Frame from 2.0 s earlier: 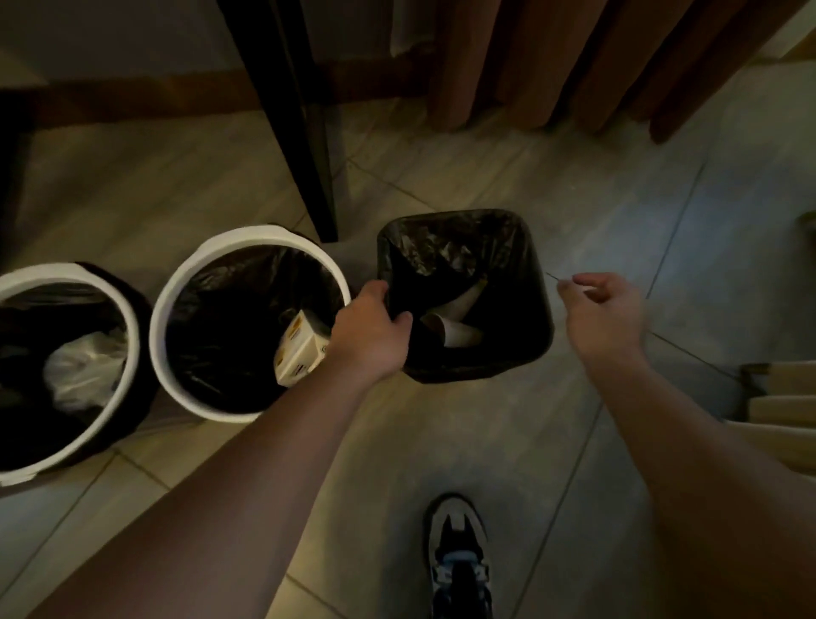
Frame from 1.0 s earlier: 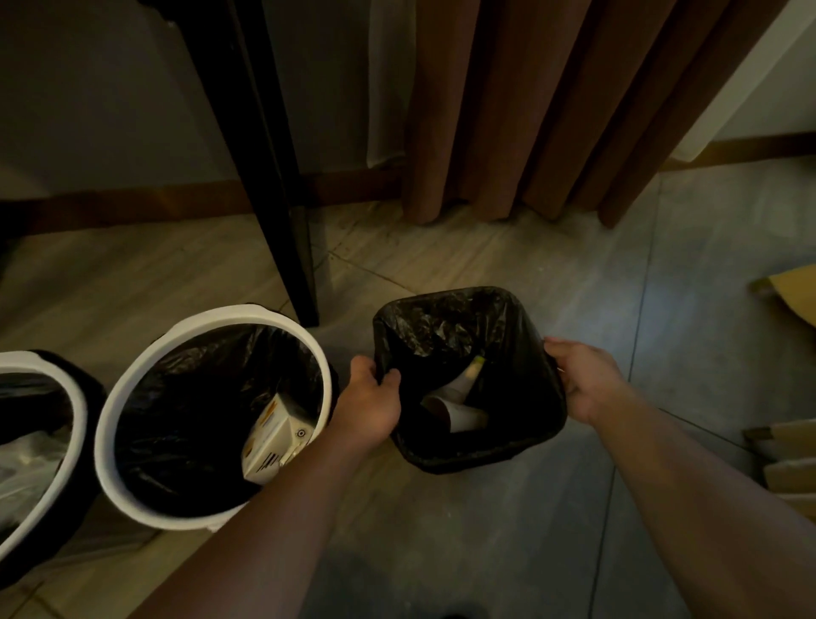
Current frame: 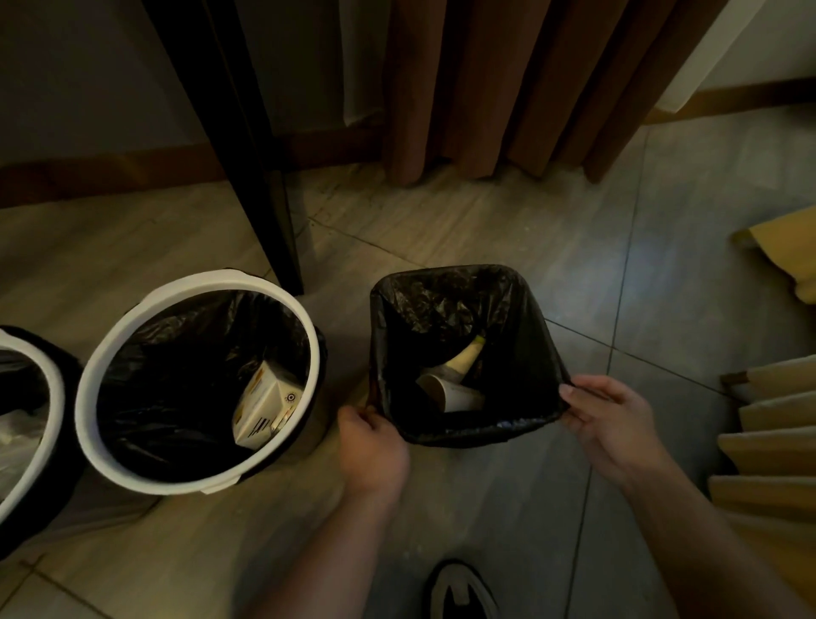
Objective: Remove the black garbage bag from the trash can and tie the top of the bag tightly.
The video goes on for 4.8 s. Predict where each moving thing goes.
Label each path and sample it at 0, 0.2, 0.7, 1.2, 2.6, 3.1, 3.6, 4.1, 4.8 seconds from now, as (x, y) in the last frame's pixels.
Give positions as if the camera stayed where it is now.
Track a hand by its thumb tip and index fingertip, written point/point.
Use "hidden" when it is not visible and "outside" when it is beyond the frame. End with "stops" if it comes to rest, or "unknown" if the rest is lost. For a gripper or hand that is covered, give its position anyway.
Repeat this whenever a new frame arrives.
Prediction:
black garbage bag with red drawstring: (464, 355) (465, 355) (462, 365) (463, 370) (465, 369) (470, 361) (473, 365) (485, 369) (474, 401)
square gray trash can: (464, 359) (465, 359) (462, 369) (463, 373) (467, 387) stops
left hand: (366, 411)/(373, 415) (364, 413)/(374, 418) (368, 403)/(376, 410) (378, 411)/(379, 430) (358, 311)/(358, 308) (391, 304)/(368, 285) (391, 354)/(375, 315) (372, 337)/(365, 330) (439, 334)/(442, 324)
right hand: (562, 394)/(571, 384) (564, 395)/(570, 388) (563, 409)/(568, 380) (556, 414)/(566, 390) (532, 291)/(532, 278) (530, 282)/(534, 265) (554, 313)/(564, 306) (595, 327)/(599, 325) (482, 336)/(471, 341)

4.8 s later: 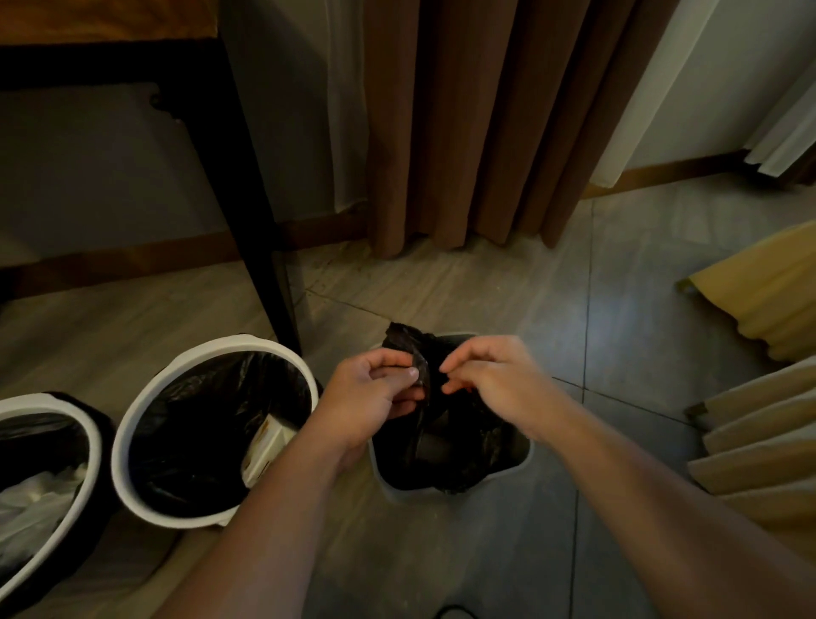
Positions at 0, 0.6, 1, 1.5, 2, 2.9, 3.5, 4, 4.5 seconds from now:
black garbage bag with red drawstring: (444, 421) (437, 425) (442, 421) (443, 426) (443, 437) (436, 439) (434, 441) (429, 436) (430, 432)
left hand: (414, 371)/(416, 363) (432, 388)/(424, 374) (438, 391)/(444, 387) (437, 368)/(433, 366) (441, 378)/(441, 384) (432, 385)/(427, 398) (425, 396)/(422, 385) (423, 396)/(421, 387) (396, 380)/(389, 374)
right hand: (448, 371)/(438, 375) (438, 380)/(429, 391) (463, 384)/(446, 374) (475, 382)/(458, 357) (458, 383)/(445, 368) (429, 396)/(428, 386) (430, 399)/(416, 390) (425, 383)/(421, 393) (427, 382)/(424, 390)

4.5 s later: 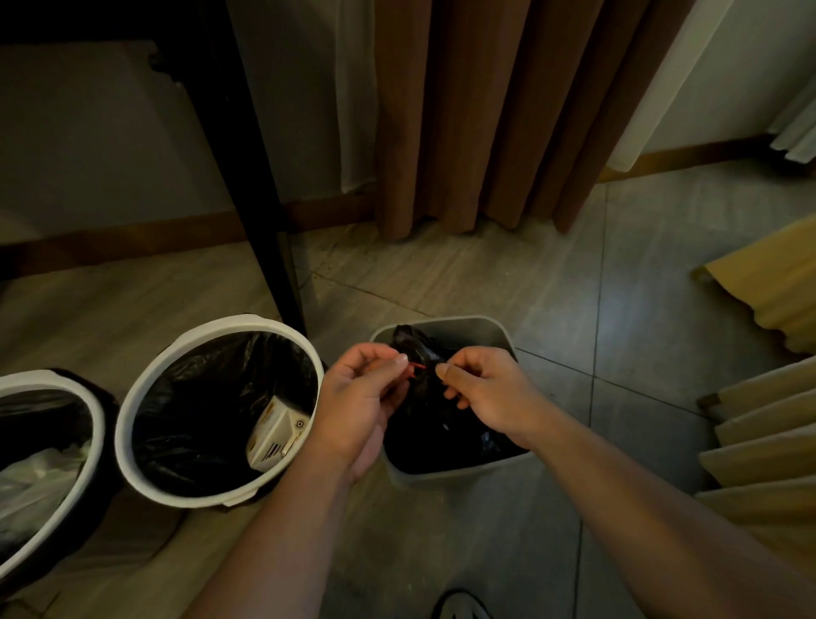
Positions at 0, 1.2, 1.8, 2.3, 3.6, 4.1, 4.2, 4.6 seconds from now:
black garbage bag with red drawstring: (440, 416) (445, 428) (432, 422) (435, 422) (443, 410) (452, 424) (456, 426) (447, 418)
left hand: (406, 362)/(399, 355) (415, 251)/(463, 301) (407, 212)/(450, 249) (440, 217)/(471, 241) (416, 267)/(419, 283) (495, 355)/(496, 307) (504, 348)/(511, 334) (448, 303)/(459, 334)
right hand: (437, 366)/(434, 373) (421, 406)/(422, 337) (421, 385)/(427, 395) (422, 361)/(425, 372) (538, 285)/(530, 334) (493, 278)/(493, 316) (459, 287)/(463, 318) (460, 336)/(463, 325)

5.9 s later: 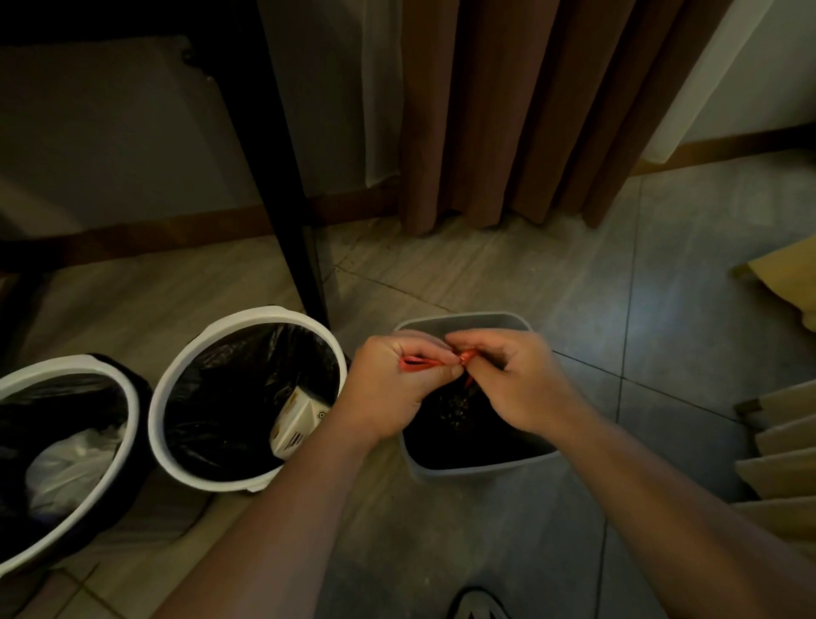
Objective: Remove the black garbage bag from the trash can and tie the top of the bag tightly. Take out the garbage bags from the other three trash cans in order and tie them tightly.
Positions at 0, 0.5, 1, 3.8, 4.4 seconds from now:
black garbage bag with red drawstring: (459, 419) (456, 407) (454, 406) (598, 600) (493, 504)
square gray trash can: (478, 398) (478, 398) (478, 398) (467, 374) (444, 388)
left hand: (458, 371)/(456, 359) (405, 357)/(408, 353) (363, 364)/(370, 368) (451, 439)/(440, 430) (192, 406)/(197, 398)
right hand: (469, 351)/(450, 332) (533, 343)/(533, 330) (574, 359)/(586, 346) (770, 501)/(778, 475) (531, 429)/(526, 399)

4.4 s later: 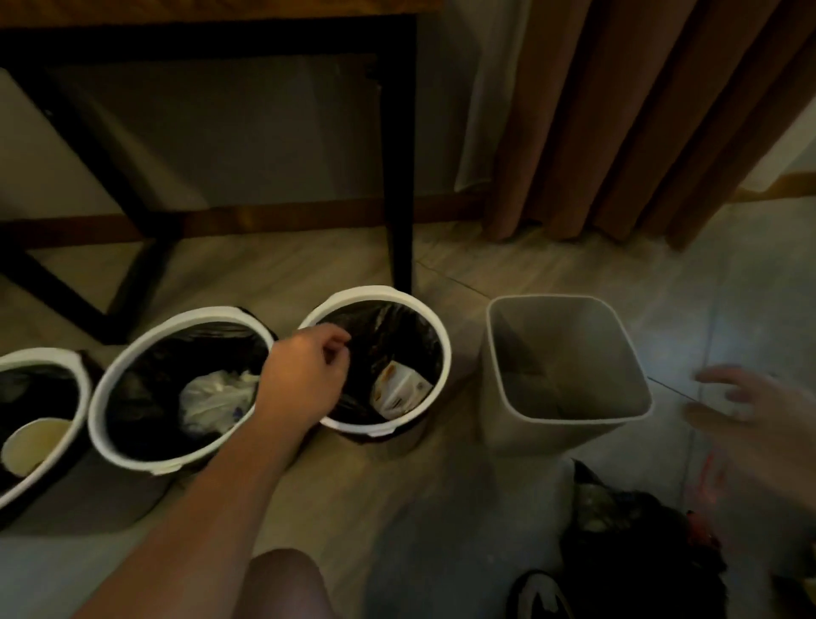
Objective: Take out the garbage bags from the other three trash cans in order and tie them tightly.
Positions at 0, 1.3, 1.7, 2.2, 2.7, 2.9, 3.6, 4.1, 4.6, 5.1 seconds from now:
white trash can rim ring: (374, 360) (342, 318) (348, 222) (348, 212) (340, 224) stops
black garbage bag with red drawstring: (376, 364) (372, 381) (373, 366) (373, 361) (376, 363) (376, 364) (378, 363) (379, 365) (378, 353) (367, 358)
left hand: (341, 354)/(345, 349) (327, 420)/(326, 425) (327, 412)/(331, 405) (330, 419)/(322, 417) (321, 423)/(324, 425) (321, 412)/(324, 425) (303, 373)/(303, 374) (308, 365)/(318, 360) (307, 339)/(292, 317) (349, 384)/(306, 397)
right hand: (640, 416)/(641, 387) (351, 333)/(339, 325) (339, 148)/(338, 145) (366, 149)/(358, 129) (418, 271)/(418, 273) (402, 309)/(411, 309) (404, 289)/(401, 295) (413, 292)/(404, 295) (399, 273)/(396, 276) (364, 285)/(376, 286)

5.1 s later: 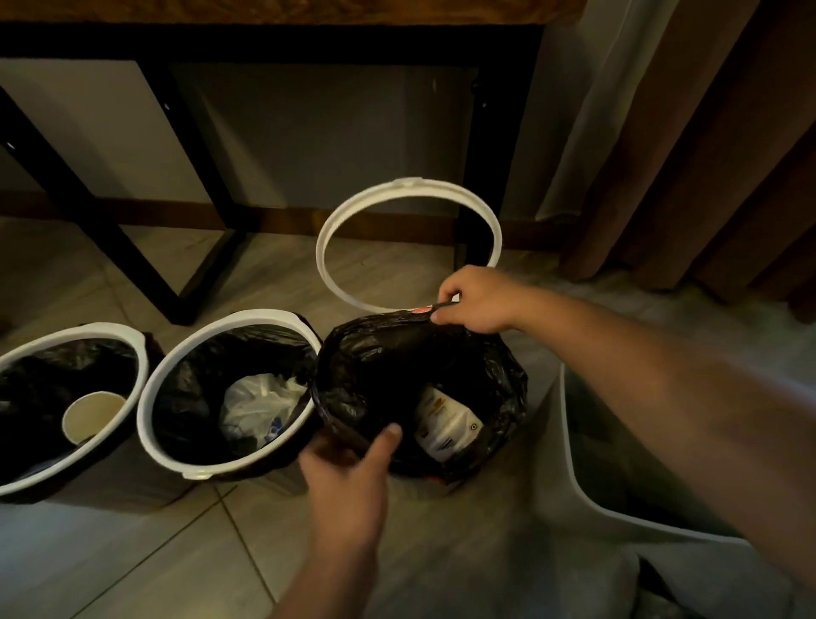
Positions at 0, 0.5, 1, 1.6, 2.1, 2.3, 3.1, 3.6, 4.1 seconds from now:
black garbage bag with red drawstring: (418, 396) (406, 388) (406, 383) (407, 364) (430, 393) (430, 411) (402, 439) (393, 426) (392, 447)
left hand: (396, 426)/(347, 429) (431, 469)/(432, 467) (420, 450)/(418, 446) (334, 345)/(383, 355) (334, 237)/(391, 272) (330, 275)/(372, 304) (323, 195)/(360, 253) (279, 168)/(333, 209) (349, 226)/(381, 252)
right hand: (428, 315)/(440, 317) (412, 307)/(409, 312) (406, 300)/(411, 307) (428, 230)/(444, 246) (436, 299)/(402, 294) (478, 324)/(443, 327) (358, 424)/(356, 384) (385, 415)/(371, 362) (336, 397)/(337, 385)

